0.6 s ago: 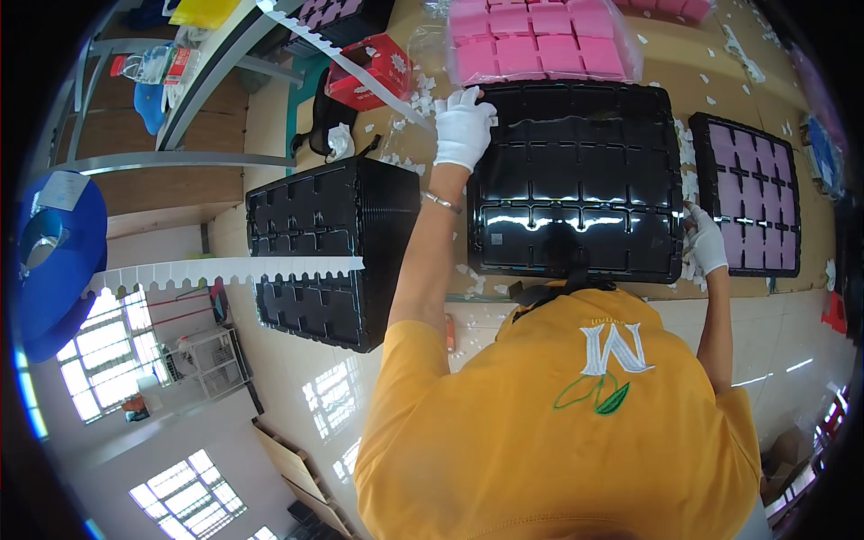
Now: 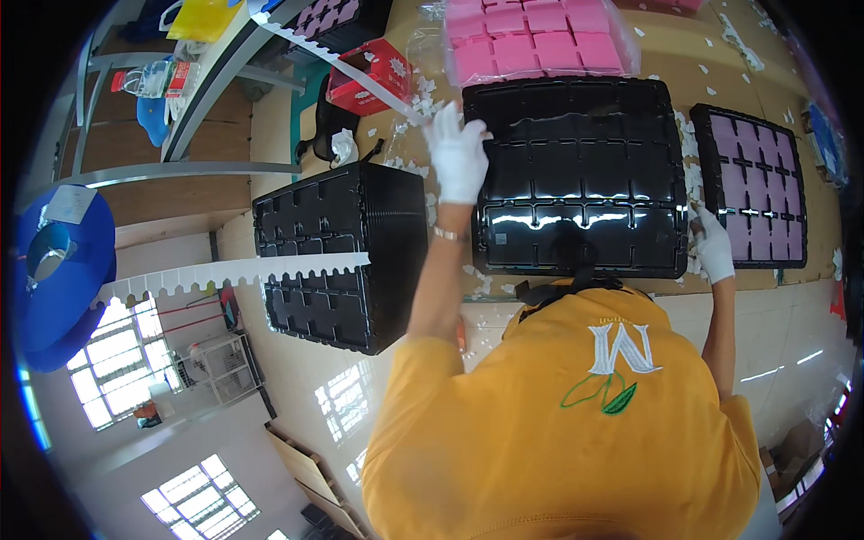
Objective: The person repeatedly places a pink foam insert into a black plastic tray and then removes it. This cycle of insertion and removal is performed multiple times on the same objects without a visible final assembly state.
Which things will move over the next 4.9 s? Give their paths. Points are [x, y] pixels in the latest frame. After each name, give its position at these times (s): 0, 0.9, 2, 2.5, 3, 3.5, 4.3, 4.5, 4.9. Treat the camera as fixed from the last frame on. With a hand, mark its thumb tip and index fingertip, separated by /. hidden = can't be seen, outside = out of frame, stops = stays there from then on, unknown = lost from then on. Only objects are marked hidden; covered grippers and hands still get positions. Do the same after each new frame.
pink foam insert sheet: [531, 34] [529, 25] [537, 27] [564, 116] [577, 159] [579, 166] stops
left hand: [477, 135]/[476, 127] [478, 56]/[468, 46] [463, 51]/[469, 43] [473, 174]/[480, 164] [486, 232]/[492, 230] [493, 243]/[498, 238] [537, 266]/[513, 227] [515, 265]/[493, 235] [517, 272]/[494, 250]
right hand: [701, 225]/[696, 203] [592, 20]/[608, 10] [630, 60]/[628, 49] [677, 179]/[671, 171] [677, 233]/[669, 229] [678, 240]/[671, 234] [634, 275]/[650, 234] [650, 270]/[672, 234] [658, 258]/[677, 231]

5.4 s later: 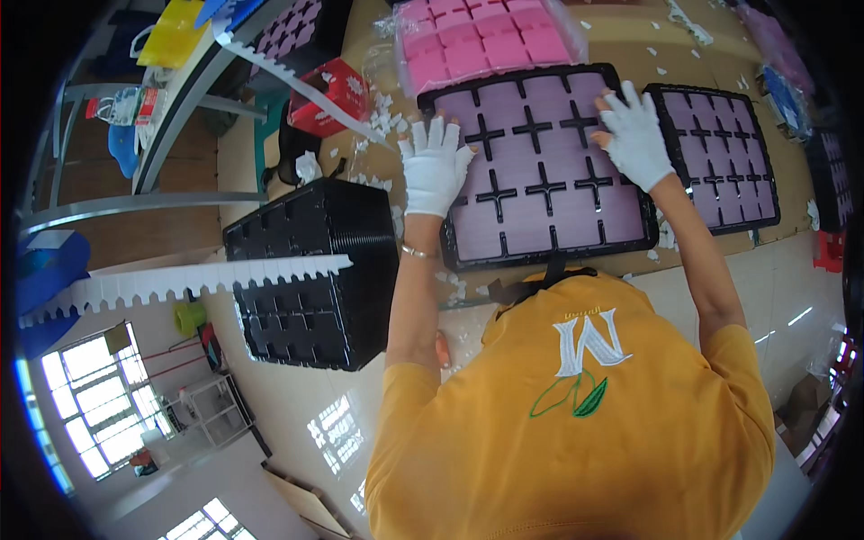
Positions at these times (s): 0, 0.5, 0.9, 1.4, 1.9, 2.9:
pink foam insert sheet: [539, 162] [509, 176] [526, 163] [531, 168] [539, 161] [539, 161]
left hand: [470, 149]/[451, 123] [441, 134]/[436, 121] [428, 121]/[427, 110] [397, 193]/[388, 181] [426, 240]/[419, 229] [432, 188]/[427, 180]
right hand: [595, 133]/[602, 101] [558, 120]/[577, 104] [578, 122]/[600, 113] [584, 212]/[593, 187] [472, 273]/[473, 237] [643, 165]/[646, 156]

